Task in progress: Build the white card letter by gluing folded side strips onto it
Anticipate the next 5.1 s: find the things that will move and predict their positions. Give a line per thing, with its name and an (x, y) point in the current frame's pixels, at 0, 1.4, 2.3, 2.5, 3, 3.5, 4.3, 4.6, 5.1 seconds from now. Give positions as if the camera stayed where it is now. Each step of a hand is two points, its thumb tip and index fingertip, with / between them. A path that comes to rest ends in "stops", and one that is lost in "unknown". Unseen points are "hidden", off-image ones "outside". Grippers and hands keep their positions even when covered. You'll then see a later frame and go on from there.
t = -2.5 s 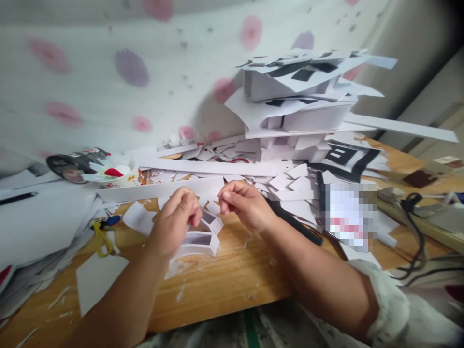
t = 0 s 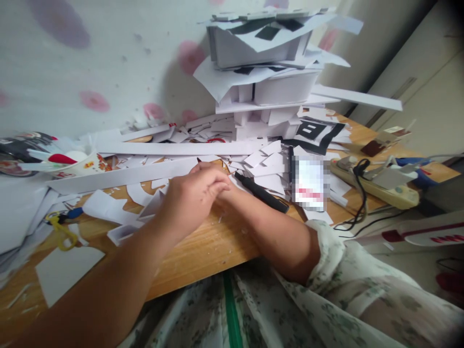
left hand: (224, 182)/(228, 187) (172, 205)/(164, 202) (163, 206)/(164, 211) (164, 208)/(168, 213) (161, 205)/(161, 211) (160, 209)/(164, 215) (160, 206)/(168, 210) (159, 207)/(166, 214) (156, 209)/(160, 217)
right hand: (199, 170)/(205, 169) (159, 198)/(179, 201) (160, 201)/(175, 206) (164, 192)/(178, 200) (162, 205)/(172, 208) (165, 207)/(172, 209) (166, 203)/(173, 207) (163, 207)/(174, 210) (160, 217)/(173, 218)

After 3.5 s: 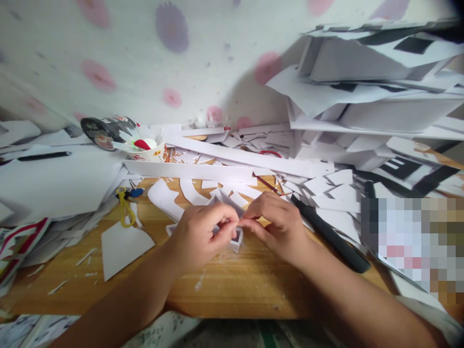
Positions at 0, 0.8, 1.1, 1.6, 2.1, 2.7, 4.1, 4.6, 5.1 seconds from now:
white card letter with raised sides: (209, 230) (209, 230) (209, 230) (209, 230) (209, 230) (209, 230) (209, 230) (209, 230) (224, 223)
left hand: (230, 220)/(235, 230) (229, 217)/(236, 225) (227, 217)/(233, 227) (226, 219)/(229, 231) (237, 216)/(234, 222) (244, 223)/(240, 228) unknown
right hand: (239, 222)/(246, 226) (240, 217)/(245, 224) (237, 221)/(244, 227) (232, 232)/(242, 236) (243, 222)/(241, 218) (248, 225)/(247, 232) (272, 196)/(264, 199) (256, 214)/(240, 209) (249, 217)/(249, 219)

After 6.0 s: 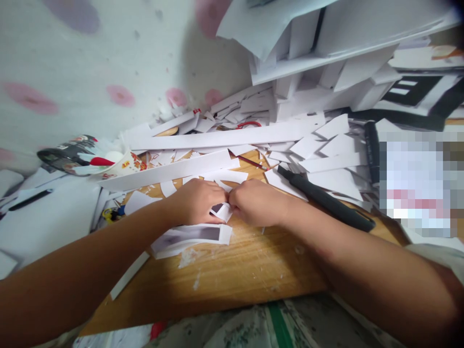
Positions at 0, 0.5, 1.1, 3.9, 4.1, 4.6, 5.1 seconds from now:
blue hot glue gun: hidden hidden hidden (415, 298) (285, 230) (262, 229) (259, 230)
left hand: (226, 221)/(224, 208) (224, 221)/(223, 208) (224, 223)/(223, 207) (197, 210)/(212, 211) (199, 211)/(211, 212) stops
right hand: (238, 209)/(237, 210) (237, 207)/(237, 210) (235, 207)/(236, 209) (342, 295)/(335, 272) (275, 256)/(275, 248) (255, 243)/(259, 242) (255, 243)/(259, 243)

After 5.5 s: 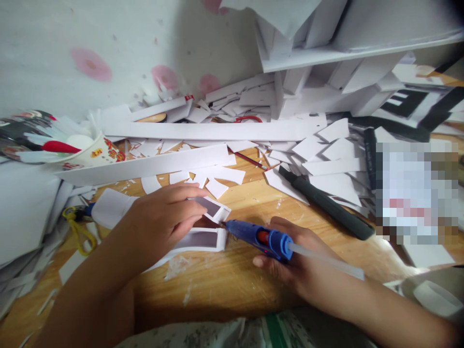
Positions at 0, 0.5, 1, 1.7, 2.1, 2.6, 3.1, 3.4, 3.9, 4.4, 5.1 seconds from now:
blue hot glue gun: (262, 240) (265, 242) (271, 245) (264, 242) (278, 241) (260, 237) (273, 235) (318, 243) (277, 242) (271, 241) (271, 235)
white card letter with raised sides: (195, 228) (195, 228) (195, 228) (193, 229) (188, 231) (194, 228) (183, 234) stops
left hand: (195, 214)/(205, 215) (195, 214)/(207, 214) (194, 214)/(207, 214) (196, 213)/(210, 214) (194, 213)/(209, 215) (191, 212)/(205, 212) (193, 213)/(207, 216) (182, 202)/(198, 203) (178, 193)/(191, 191) (184, 199)/(199, 202) (178, 214)/(209, 219)
right hand: (257, 252)/(269, 260) (258, 257)/(268, 261) (270, 260)/(277, 263) (264, 256)/(270, 259) (275, 254)/(282, 265) (266, 251)/(263, 251) (269, 254)/(280, 259) (295, 277)/(291, 245) (265, 270)/(270, 256) (260, 263)/(272, 265) (259, 259)/(266, 255)

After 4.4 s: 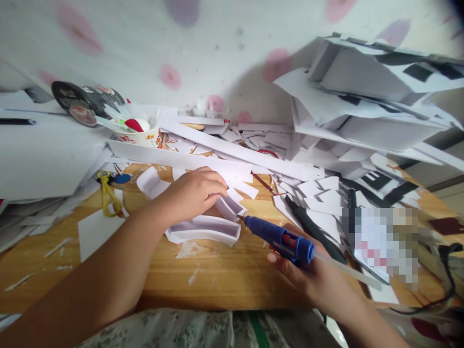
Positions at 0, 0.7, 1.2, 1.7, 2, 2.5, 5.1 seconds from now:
blue hot glue gun: (281, 240) (280, 235) (280, 237) (278, 239) (281, 240) (290, 248) outside
white card letter with raised sides: (207, 219) (208, 221) (209, 221) (208, 221) (209, 222) (209, 221) (218, 219)
left hand: (221, 192)/(228, 199) (211, 202)/(232, 214) (210, 203)/(233, 217) (210, 202)/(235, 217) (209, 203)/(234, 216) (218, 203)/(235, 213) (225, 198)/(228, 203)
right hand: (272, 253)/(277, 259) (270, 250)/(273, 252) (269, 250)/(272, 253) (268, 249)/(273, 258) (271, 252)/(279, 263) (274, 261)/(286, 270) unknown

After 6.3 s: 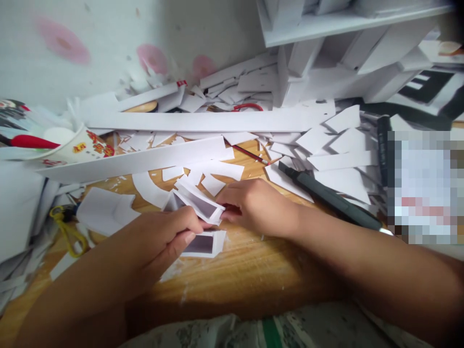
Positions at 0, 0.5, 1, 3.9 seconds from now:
left hand: (195, 231)/(197, 243) (194, 234)/(197, 244) (196, 236)/(201, 238) (228, 271)/(220, 233)
right hand: (224, 215)/(221, 212) (230, 212)/(220, 213) (233, 210)/(223, 213) (217, 215)/(227, 216)

